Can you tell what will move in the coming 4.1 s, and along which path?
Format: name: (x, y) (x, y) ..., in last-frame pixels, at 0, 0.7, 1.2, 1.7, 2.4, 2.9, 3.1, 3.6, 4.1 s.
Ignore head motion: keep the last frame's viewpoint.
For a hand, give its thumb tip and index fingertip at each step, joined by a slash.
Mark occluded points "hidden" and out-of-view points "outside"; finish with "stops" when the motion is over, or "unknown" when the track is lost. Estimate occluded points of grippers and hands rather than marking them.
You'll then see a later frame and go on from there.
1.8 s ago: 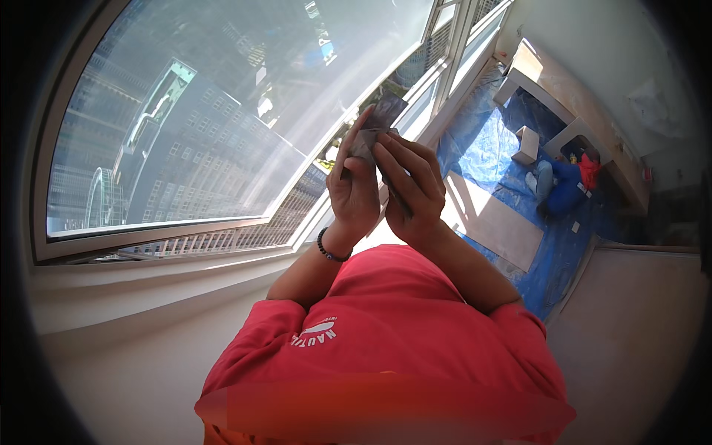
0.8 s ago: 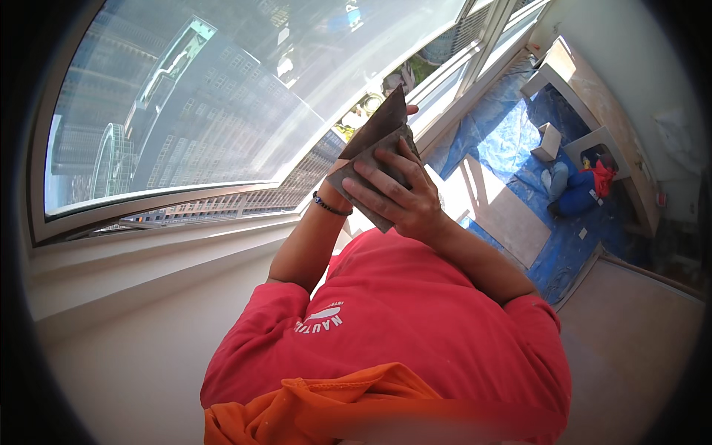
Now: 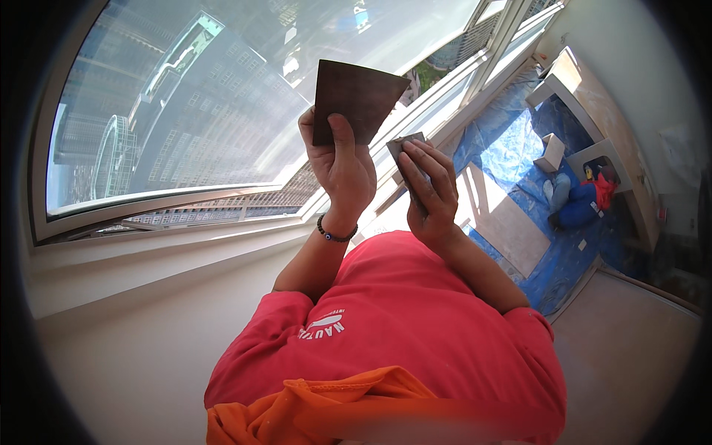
flat metal scraper blade: (356, 100) (349, 117) (382, 148) (479, 217) (416, 155) (444, 161) (441, 159) (435, 152) (443, 130)
flat metal scraper blade: (409, 161) (369, 149) (466, 114) (479, 141) (511, 125) (512, 130) (499, 133) (486, 139) (488, 164)
left hand: (327, 119)/(329, 95) (325, 155)/(332, 121) (364, 170)/(371, 141) (465, 239)/(490, 225) (419, 181)/(438, 162) (452, 193)/(467, 170) (447, 189)/(463, 165) (445, 184)/(459, 158) (442, 160)/(465, 134)
right hand: (402, 179)/(398, 155) (368, 178)/(358, 152) (468, 119)/(474, 94) (487, 110)/(428, 107) (539, 130)/(543, 118) (532, 154)/(535, 122) (516, 159)/(518, 123) (487, 159)/(482, 129) (474, 161)/(464, 140)

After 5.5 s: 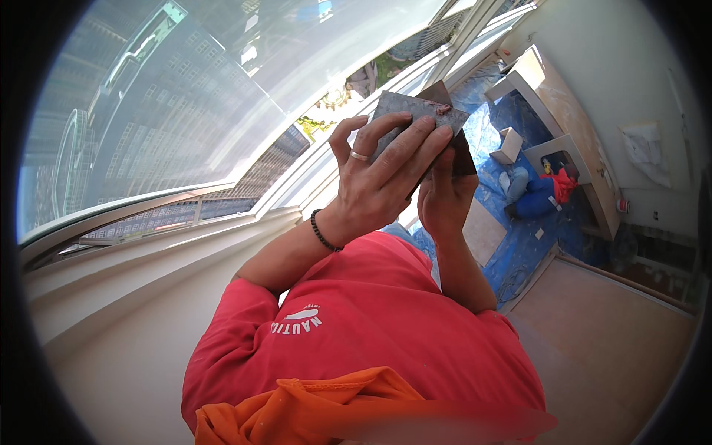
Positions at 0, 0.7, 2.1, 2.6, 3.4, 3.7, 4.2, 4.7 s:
flat metal scraper blade: (414, 127) (358, 95) (356, 186) (382, 179) (465, 167) (464, 173) (483, 172) (559, 7)
flat metal scraper blade: (456, 145) (351, 150) (386, 171) (416, 162) (494, 148) (487, 157) (515, 170) (623, 219)
left hand: (408, 152)/(440, 128) (345, 107)/(385, 99) (352, 159)/(362, 153) (382, 143)/(387, 141) (467, 132)/(469, 129) (468, 133)/(468, 131) (486, 137)/(490, 134) (554, 2)/outside
right hand: (436, 152)/(430, 129) (340, 184)/(321, 165) (404, 188)/(409, 177) (457, 180)/(462, 171) (510, 193)/(520, 178) (491, 191)/(497, 174) (525, 185)/(529, 178) (635, 235)/(643, 234)

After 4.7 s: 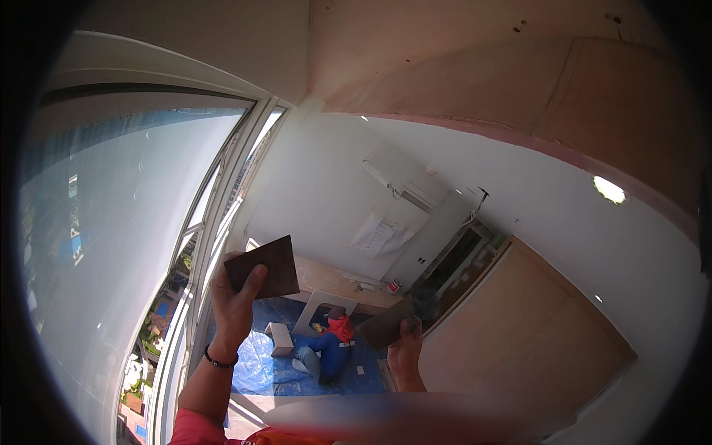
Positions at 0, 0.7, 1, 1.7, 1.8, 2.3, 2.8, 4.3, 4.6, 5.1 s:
flat metal scraper blade: (265, 268) (636, 99) (647, 93) (651, 100) (649, 101) (634, 95) (614, 83) (571, 79) (557, 77) (539, 79)
flat metal scraper blade: (389, 324) (554, 257) (556, 246) (550, 235) (551, 234) (549, 232) (554, 234) (555, 228) (557, 230) (559, 234)
right hand: (404, 322)/(409, 313) (590, 194)/(571, 162) (622, 168)/(596, 180) (603, 192)/(590, 147) (604, 191)/(588, 148) (601, 192)/(586, 154) (610, 198)/(593, 152) (580, 184)/(590, 164) (624, 185)/(582, 202) (621, 185)/(586, 205)

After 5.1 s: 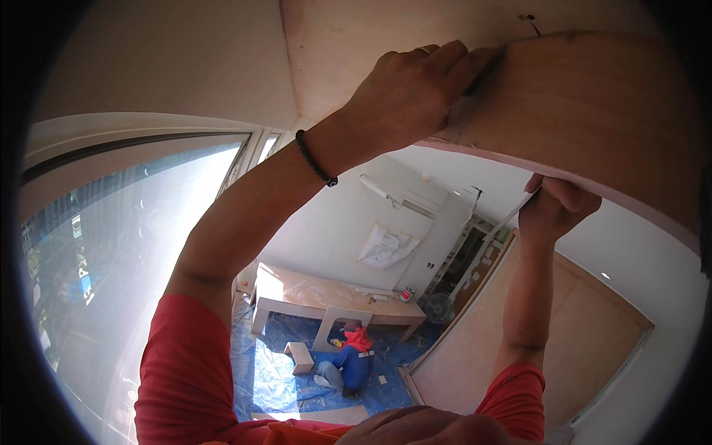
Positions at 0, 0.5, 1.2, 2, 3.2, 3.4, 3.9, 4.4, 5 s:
flat metal scraper blade: (476, 85) (430, 88) (572, 66) (555, 59) (492, 75) (494, 71) (491, 75) (476, 82) (468, 76)
left hand: (441, 91)/(490, 53) (422, 88)/(452, 60) (543, 97)/(571, 36) (529, 70)/(550, 24) (466, 87)/(501, 50) (465, 84)/(501, 48) (460, 90)/(501, 49) (446, 87)/(493, 52) (436, 82)/(481, 52)
right hand: (563, 158)/(539, 183) (560, 163)/(542, 180) (551, 157)/(546, 155) (551, 155)/(531, 171) (522, 169)/(551, 155) (520, 168)/(555, 150) (514, 172)/(564, 142) (513, 168)/(562, 144) (524, 175)/(561, 151)

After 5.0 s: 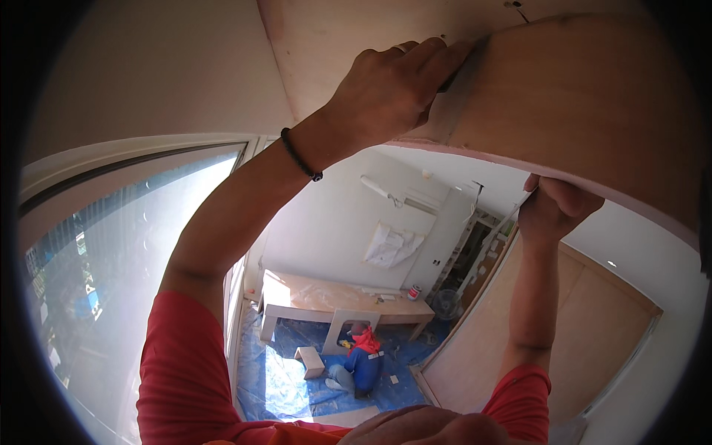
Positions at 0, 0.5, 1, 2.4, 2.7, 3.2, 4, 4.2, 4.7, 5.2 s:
flat metal scraper blade: (456, 73) (435, 48) (386, 95) (479, 16) (425, 38) (534, 0) (445, 29) (431, 34) (350, 261) (417, 242)
flat metal scraper blade: (516, 209) (512, 209) (499, 243) (500, 228) (500, 227) (492, 221) (497, 221) (496, 221) (400, 321) (443, 319)
left hand: (423, 82)/(468, 47) (434, 43)/(438, 34) (385, 99)/(401, 67) (466, 8)/outside (429, 37)/(444, 27) outside (441, 17)/(451, 6) (413, 35)/(416, 13) (372, 286)/(379, 247) (538, 11)/(527, 17)
right hand: (521, 174)/(559, 145) (525, 176)/(551, 146) (525, 209)/(540, 153) (566, 192)/(536, 179) (558, 181)/(534, 174) (553, 175)/(530, 171) (547, 169)/(551, 157) (545, 175)/(559, 147) (380, 286)/(395, 237) (453, 259)/(453, 245)

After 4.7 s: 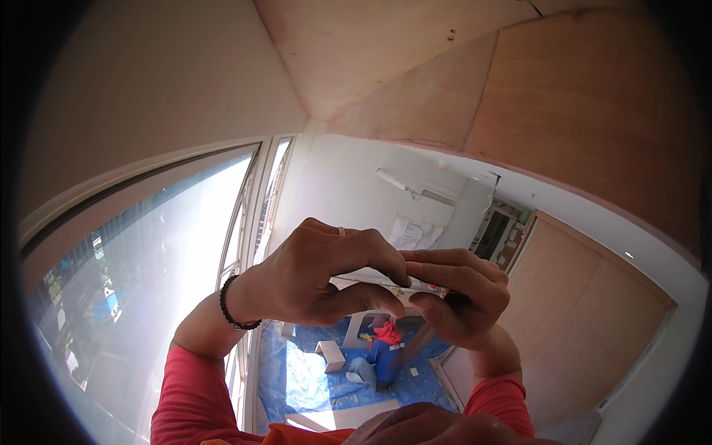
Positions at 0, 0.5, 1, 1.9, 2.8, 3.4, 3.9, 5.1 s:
flat metal scraper blade: (373, 280) (440, 255) (469, 260) (481, 263) (484, 269) (489, 273) (442, 285) outside
flat metal scraper blade: (423, 336) (464, 331) (489, 337) (502, 338) (503, 340) (509, 341) (479, 346) (563, 278)
left hand: (395, 305)/(401, 266) (564, 10)/(551, 15) (560, 13)/(542, 1) (562, 9)/(537, 9) (549, 5)/(533, 9) (549, 18)/outside (438, 285)/(438, 244) outside
right hand: (403, 301)/(417, 252) (476, 271)/(476, 257) (507, 275)/(509, 261) (518, 277)/(518, 263) (520, 281)/(521, 267) (524, 282)/(523, 270) (475, 293)/(474, 279) (612, 215)/(634, 177)

